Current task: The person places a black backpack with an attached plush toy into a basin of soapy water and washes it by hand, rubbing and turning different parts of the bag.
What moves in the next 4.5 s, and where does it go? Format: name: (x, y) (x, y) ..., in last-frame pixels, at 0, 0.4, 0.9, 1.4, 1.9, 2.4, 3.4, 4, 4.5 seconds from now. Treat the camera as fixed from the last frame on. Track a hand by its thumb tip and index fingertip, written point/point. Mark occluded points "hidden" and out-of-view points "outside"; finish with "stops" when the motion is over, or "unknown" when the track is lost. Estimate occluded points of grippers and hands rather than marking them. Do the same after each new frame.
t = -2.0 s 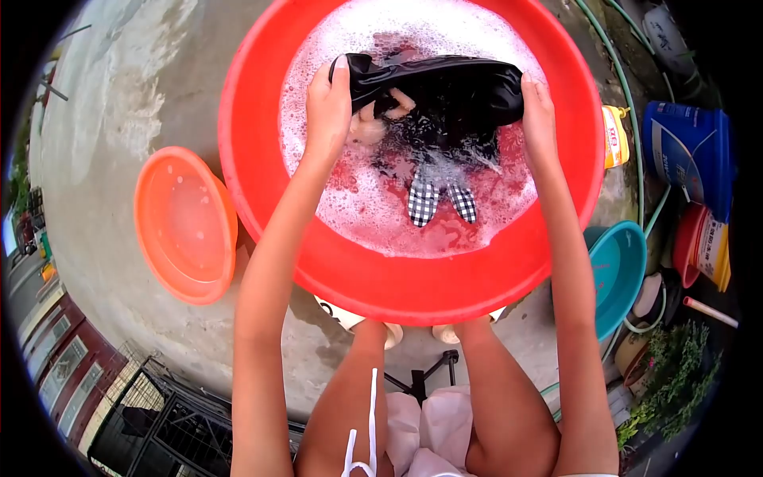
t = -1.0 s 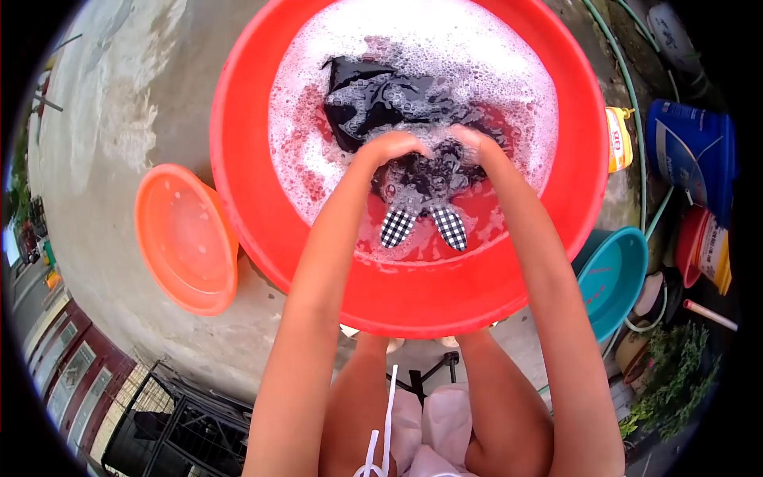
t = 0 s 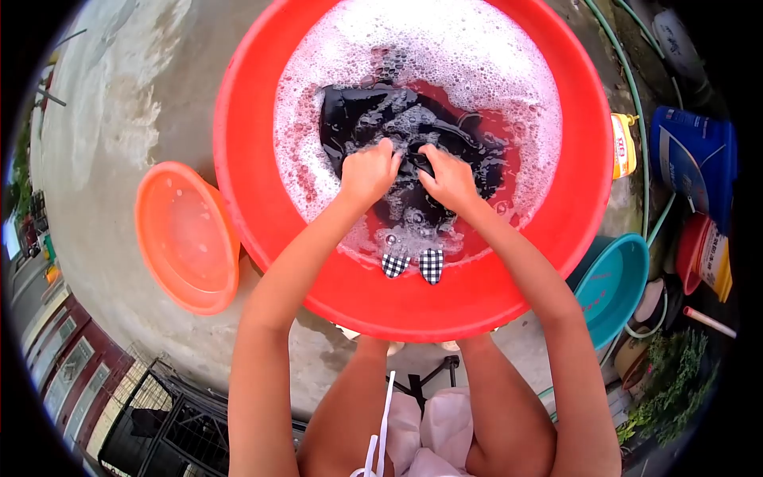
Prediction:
black backpack with attached plush toy: (409, 141) (401, 150) (410, 147) (418, 157) (425, 145) (428, 163) (429, 181) (425, 178) (421, 179)
left hand: (399, 156)/(384, 157) (398, 164)/(388, 157) (389, 140)/(380, 139) (375, 135)/(364, 135) (417, 142)/(408, 145) (430, 175)/(421, 172) (396, 148)/(384, 149) (406, 180)/(407, 162) (403, 157)/(399, 158)
right hand: (420, 173)/(425, 154) (417, 175)/(419, 166) (425, 156)/(434, 157) (466, 192)/(468, 179) (455, 145)/(468, 130) (443, 184)/(445, 168) (461, 142)/(461, 131) (436, 177)/(429, 151) (427, 165)/(432, 158)

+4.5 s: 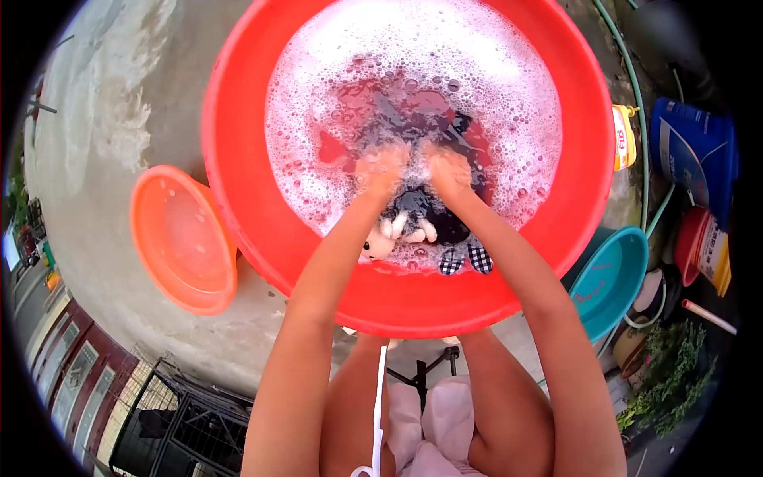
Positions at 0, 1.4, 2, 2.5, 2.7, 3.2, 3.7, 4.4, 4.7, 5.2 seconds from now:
black backpack with attached plush toy: (417, 173) (422, 162) (427, 167) (429, 137) (430, 148) (440, 129) (435, 135) (417, 132) (412, 124) (413, 133)
left hand: (398, 150)/(394, 151) (412, 169)/(408, 159) (415, 135)/(401, 135) (314, 89)/(321, 112) (295, 108)/(306, 126) (409, 152)/(384, 114) (425, 143)/(399, 116) (399, 194)/(385, 158) (384, 200)/(395, 176) (402, 167)/(394, 132)
right hand: (423, 159)/(428, 151) (431, 167)/(433, 155) (443, 122)/(444, 123) (509, 97)/(511, 109) (539, 118)/(537, 122) (496, 123)/(504, 110) (471, 122)/(476, 114) (438, 184)/(451, 148) (428, 200)/(426, 156) (414, 140)/(430, 119)

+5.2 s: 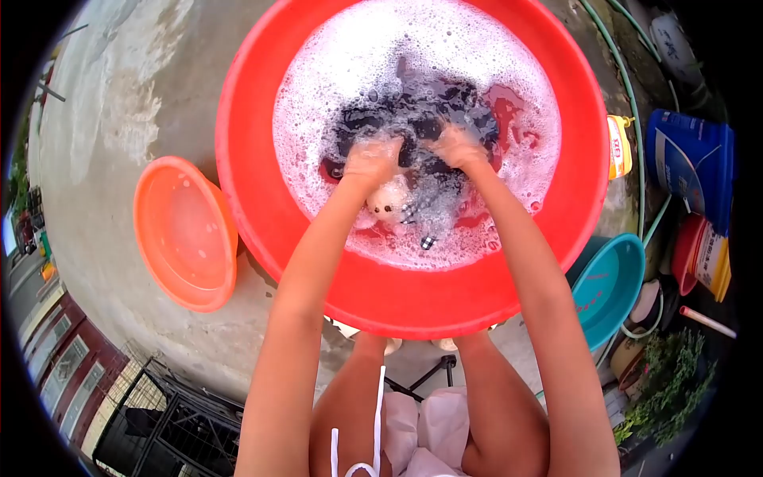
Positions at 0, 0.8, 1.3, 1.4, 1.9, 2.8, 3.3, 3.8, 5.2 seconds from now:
black backpack with attached plush toy: (417, 138) (414, 135) (420, 165) (421, 167) (430, 170) (421, 182) (422, 173) (427, 162) (417, 161)
left hand: (406, 170)/(399, 137) (409, 186)/(377, 122) (418, 197)/(397, 157) (421, 188)/(397, 159) (402, 202)/(400, 160) (409, 185)/(384, 177) (409, 181)/(390, 145) (442, 172)/(399, 108) (404, 124)/(402, 142)
right hand: (418, 145)/(433, 126) (426, 165)/(445, 110) (421, 185)/(444, 158) (423, 174)/(446, 159) (449, 185)/(458, 145) (422, 172)/(430, 149) (445, 183)/(448, 132) (439, 187)/(455, 126) (409, 150)/(431, 132)

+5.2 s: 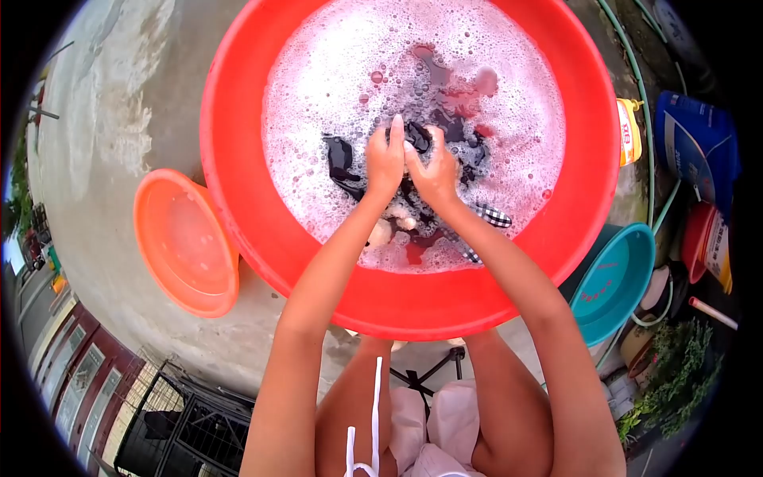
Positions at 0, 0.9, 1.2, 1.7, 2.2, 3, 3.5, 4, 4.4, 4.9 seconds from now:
black backpack with attached plush toy: (414, 157) (399, 166) (403, 164) (413, 172) (417, 173) (411, 168) (421, 170) (430, 171) (428, 169) (429, 163)
left hand: (397, 119)/(398, 137) (338, 183)/(304, 147) (366, 197)/(336, 137) (409, 192)/(393, 140) (407, 164)/(392, 141) (406, 178)/(378, 114) (392, 171)/(396, 153) (408, 142)/(392, 136) (405, 221)/(412, 158) (417, 214)/(419, 175)
right hand: (404, 146)/(427, 126) (439, 134)/(454, 98) (430, 165)/(450, 101) (399, 194)/(422, 135) (405, 146)/(421, 136) (413, 196)/(426, 134) (410, 167)/(421, 135) (430, 121)/(438, 127) (446, 209)/(442, 142) (431, 215)/(426, 174)

